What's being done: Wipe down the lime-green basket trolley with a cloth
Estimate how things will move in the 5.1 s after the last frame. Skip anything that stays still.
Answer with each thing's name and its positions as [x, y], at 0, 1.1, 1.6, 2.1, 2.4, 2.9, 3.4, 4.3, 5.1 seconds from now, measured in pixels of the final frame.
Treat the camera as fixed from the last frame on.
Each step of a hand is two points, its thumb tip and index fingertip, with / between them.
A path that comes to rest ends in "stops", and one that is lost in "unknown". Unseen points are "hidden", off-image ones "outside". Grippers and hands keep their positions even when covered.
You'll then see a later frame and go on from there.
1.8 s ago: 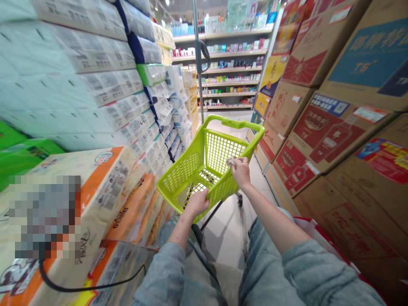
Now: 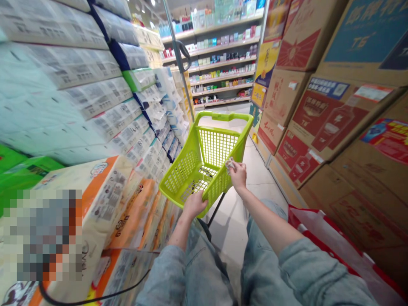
small crumpled grey-white cloth: [230, 164] [224, 174] [229, 165] [236, 166] [230, 171] [229, 169] [227, 171] [230, 182] [224, 179]
right hand: [231, 167]/[229, 163] [225, 175]/[221, 170] [230, 167]/[227, 164] [237, 166]/[234, 164] [229, 173]/[228, 171] [230, 172]/[228, 167] [229, 173]/[225, 170] [231, 182]/[228, 180] [224, 180]/[220, 177]

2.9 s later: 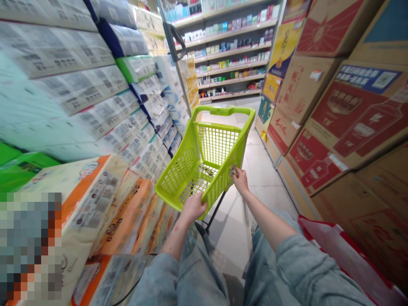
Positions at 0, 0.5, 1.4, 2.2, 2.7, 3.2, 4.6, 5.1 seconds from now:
small crumpled grey-white cloth: [233, 172] [231, 174] [234, 186] [227, 183] [225, 185] [223, 191] [219, 196] [220, 198]
right hand: [234, 175]/[231, 169] [232, 176]/[229, 172] [234, 186]/[231, 184] [227, 184]/[223, 181] [226, 186]/[222, 183] [223, 193]/[219, 189] [220, 199]/[216, 194] [220, 200]/[216, 195]

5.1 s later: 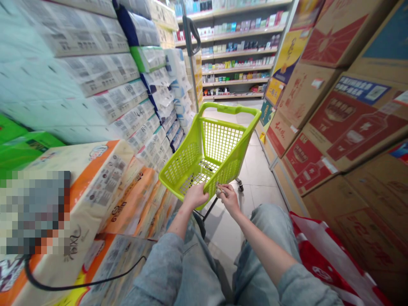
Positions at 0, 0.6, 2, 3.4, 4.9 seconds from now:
lime-green basket trolley: [208, 156] [209, 157] [207, 157] [206, 156] [224, 163]
small crumpled grey-white cloth: [220, 190] [213, 189] [221, 186] [233, 140] [246, 162]
left hand: [205, 193]/[206, 190] [207, 180]/[207, 190] [204, 176]/[208, 181] [202, 177]/[206, 180] [215, 188]/[211, 196]
right hand: [220, 191]/[216, 186] [216, 193]/[211, 185] [223, 190]/[219, 181] [231, 139]/[233, 142] [245, 164]/[244, 164]

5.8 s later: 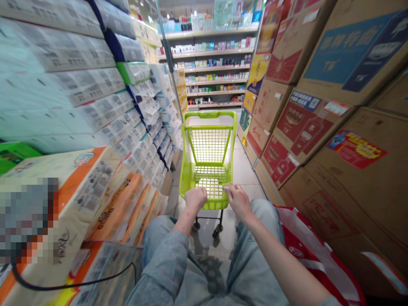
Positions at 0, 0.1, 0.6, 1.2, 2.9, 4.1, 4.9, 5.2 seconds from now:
lime-green basket trolley: [208, 164] [207, 163] [201, 160] [197, 159] [202, 158] stops
small crumpled grey-white cloth: [226, 189] [228, 184] [229, 190] [230, 181] hidden [227, 198] [233, 193] [212, 201]
left hand: [203, 189]/[201, 195] [205, 188]/[203, 195] [205, 184]/[203, 192] [208, 187]/[204, 194] [216, 187]/[208, 196] [217, 186]/[212, 195] [217, 178]/[216, 182] [215, 175]/[218, 178]
right hand: [228, 190]/[223, 190] [230, 184]/[225, 185] [229, 195]/[224, 189] [231, 183]/[229, 177] unknown

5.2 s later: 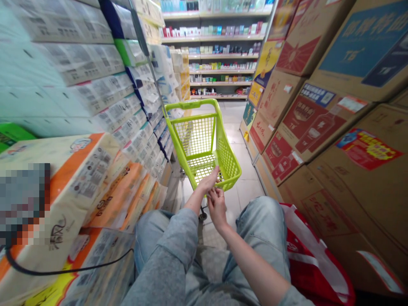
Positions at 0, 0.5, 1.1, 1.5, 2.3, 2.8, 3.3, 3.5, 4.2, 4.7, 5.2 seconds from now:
small crumpled grey-white cloth: [212, 195] [235, 173] [222, 180] [243, 172] [240, 167] [218, 182] [240, 167] [235, 172] [227, 187] [232, 178] [245, 175]
left hand: [217, 168]/[219, 172] [209, 165]/[215, 163] [204, 172]/[203, 177] [203, 175]/[201, 180] [207, 175]/[206, 179] [208, 173]/[207, 178] [209, 173]/[209, 178] [211, 173]/[210, 178] [215, 170]/[213, 176] [220, 174]/[218, 178] [227, 183]/[223, 181]
right hand: [211, 196]/[208, 188] [231, 181]/[226, 174] [217, 189]/[213, 179] [240, 181]/[234, 174] [237, 172]/[233, 168] [217, 186]/[214, 183] [240, 171]/[236, 167] [237, 179]/[232, 172] [227, 191]/[224, 183] [232, 175]/[229, 181] [245, 170]/[242, 179]

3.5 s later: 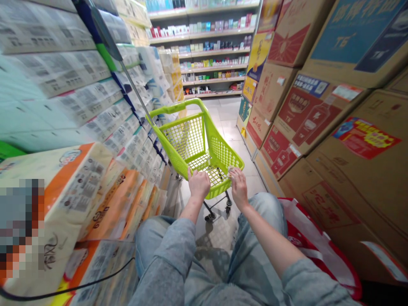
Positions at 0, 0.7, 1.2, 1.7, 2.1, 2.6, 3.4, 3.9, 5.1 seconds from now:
lime-green basket trolley: [198, 151] [199, 149] [200, 152] [200, 155] [196, 155] [192, 157] [183, 160] stops
small crumpled grey-white cloth: [231, 172] [224, 187] [229, 178] [243, 174] [241, 171] [235, 179] [249, 170] [247, 179] [243, 182]
left hand: [208, 174]/[207, 180] [211, 172]/[210, 177] [217, 175]/[216, 179] [225, 183]/[220, 181] [219, 179]/[213, 177] [218, 179]/[212, 177] [220, 178]/[215, 178] [221, 176]/[217, 176] [222, 174]/[219, 174]
right hand: [234, 179]/[229, 172] [225, 191]/[222, 184] [229, 175]/[227, 181] [242, 169]/[240, 178] [245, 169]/[239, 172] [234, 187]/[234, 176] [252, 165]/[246, 170] [245, 181]/[245, 173] [245, 181]/[244, 176]

